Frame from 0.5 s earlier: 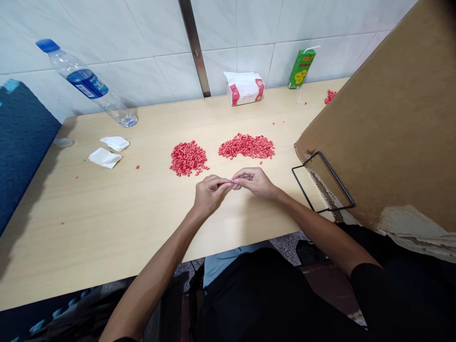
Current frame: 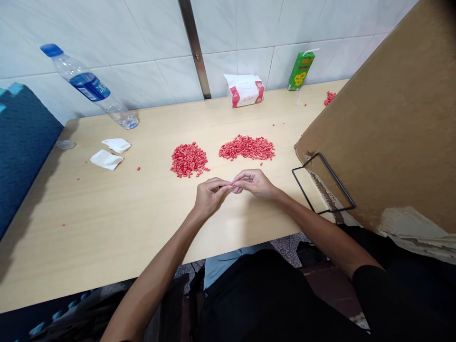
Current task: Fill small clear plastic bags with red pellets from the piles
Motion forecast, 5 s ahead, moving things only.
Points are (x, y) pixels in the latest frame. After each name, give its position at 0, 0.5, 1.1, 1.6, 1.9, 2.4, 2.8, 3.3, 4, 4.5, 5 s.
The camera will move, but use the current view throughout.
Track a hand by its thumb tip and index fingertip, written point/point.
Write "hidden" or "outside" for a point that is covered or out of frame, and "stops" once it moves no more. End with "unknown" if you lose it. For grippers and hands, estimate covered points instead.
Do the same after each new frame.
small clear plastic bag: (233, 184) (233, 184) (232, 185) (232, 185) (232, 184) (233, 184) (217, 174) hidden hidden hidden hidden
red pellet: (233, 183) (233, 184) (232, 185) (232, 185) (232, 184) (233, 184) (217, 174) hidden hidden hidden hidden
left hand: (232, 186)/(234, 186) (232, 186)/(234, 186) (232, 187)/(234, 187) (232, 186)/(233, 187) (233, 186)/(233, 187) (234, 187)/(233, 187) (217, 175)/(216, 176) (229, 187)/(228, 183) (224, 182)/(228, 180) (227, 183)/(225, 175) (228, 186)/(228, 181)
right hand: (234, 186)/(233, 184) (233, 186)/(233, 184) (233, 186)/(233, 185) (233, 186)/(233, 185) (234, 186)/(233, 185) (233, 185)/(234, 182) (248, 166)/(251, 168) (261, 163)/(261, 163) (235, 178)/(238, 176) (233, 183)/(236, 180) (233, 187)/(234, 184)

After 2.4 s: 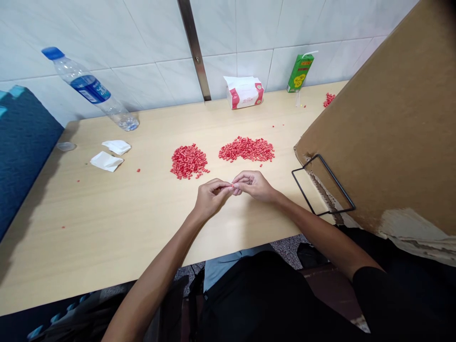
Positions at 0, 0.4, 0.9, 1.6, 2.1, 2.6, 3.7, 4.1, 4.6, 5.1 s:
small clear plastic bag: (233, 185) (217, 176) hidden hidden hidden hidden hidden hidden hidden hidden
red pellet: (233, 185) (217, 176) hidden hidden hidden hidden hidden hidden hidden hidden
left hand: (234, 188)/(233, 188) (217, 177)/(216, 178) (229, 189)/(228, 184) (224, 183)/(227, 181) (227, 185)/(225, 177) (228, 188)/(227, 182) (230, 190)/(232, 187) (233, 190)/(235, 190) stops
right hand: (233, 187)/(234, 184) (248, 167)/(250, 169) (261, 164)/(261, 164) (235, 180)/(237, 177) (233, 184)/(236, 182) (232, 189)/(234, 185) (233, 187)/(230, 188) (234, 187)/(233, 188) stops

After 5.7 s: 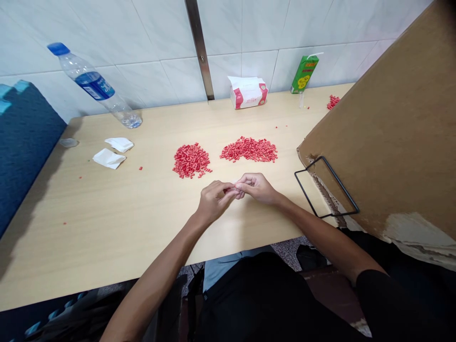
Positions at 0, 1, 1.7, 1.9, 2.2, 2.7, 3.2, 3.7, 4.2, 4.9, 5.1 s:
red pellet: hidden hidden (247, 174) (239, 180) (235, 185) stops
left hand: (236, 191)/(236, 189) (230, 186)/(229, 188) (226, 181)/(227, 183) (228, 184)/(229, 184) (230, 185)/(231, 185) (230, 185)/(232, 185) (229, 188)/(236, 183) (231, 184)/(232, 183) stops
right hand: (235, 189)/(236, 190) (275, 161)/(273, 160) (247, 175)/(249, 175) (237, 185)/(241, 180) (234, 189)/(236, 185) (234, 190)/(230, 186) (235, 191)/(232, 191) (233, 190)/(235, 185) stops

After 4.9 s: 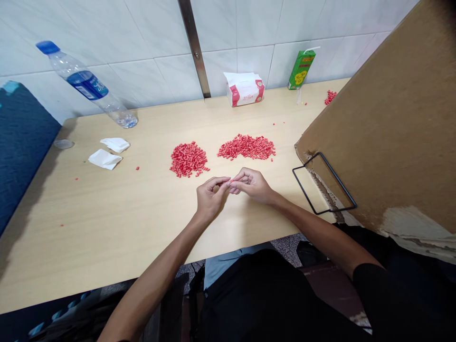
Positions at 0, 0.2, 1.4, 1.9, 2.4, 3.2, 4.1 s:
red pellet: hidden hidden hidden hidden hidden (257, 158) (234, 179)
left hand: (230, 183)/(230, 180) (230, 183)/(231, 181) (230, 182)/(231, 182) (230, 183)/(231, 181) (216, 177)/(217, 175) (224, 181)/(225, 184) (227, 182)/(228, 182)
right hand: (231, 185)/(234, 184) (231, 186)/(234, 184) (231, 185)/(234, 185) (231, 185)/(233, 182) (271, 156)/(273, 152) (256, 157)/(260, 155) (234, 185)/(236, 174)

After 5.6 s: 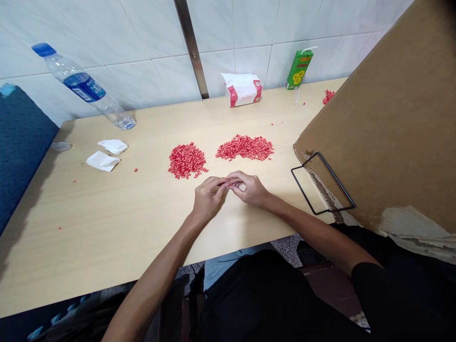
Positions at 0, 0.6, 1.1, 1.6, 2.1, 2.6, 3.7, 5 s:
right hand: (232, 188)/(226, 181) (229, 187)/(235, 175) (230, 183)/(229, 173) (231, 177)/(233, 180) (229, 180)/(231, 180) (229, 180)/(231, 181) (227, 182)/(231, 182) (268, 154)/(267, 153)

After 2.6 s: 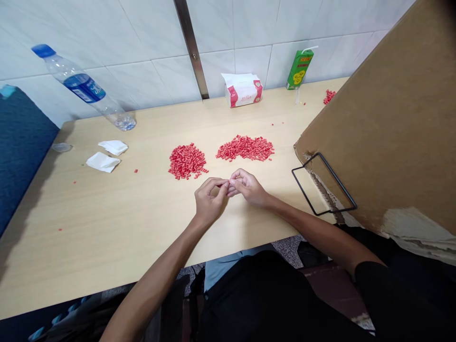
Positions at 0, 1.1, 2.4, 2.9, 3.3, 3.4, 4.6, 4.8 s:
small clear plastic bag: hidden hidden (230, 189) (227, 185) stops
red pellet: hidden hidden hidden (240, 172) (232, 181) stops
left hand: (227, 184)/(229, 184) (226, 184)/(230, 182) (226, 189)/(226, 191) (224, 184)/(221, 181) (223, 184)/(223, 176) (223, 183)/(225, 177) (228, 183)/(226, 182) (228, 184)/(226, 183)
right hand: (229, 181)/(231, 182) (228, 183)/(231, 183) (269, 154)/(267, 154) (239, 173)/(241, 171) (233, 183)/(229, 180) (233, 184)/(229, 181) (228, 188)/(230, 185) (229, 187)/(230, 184)

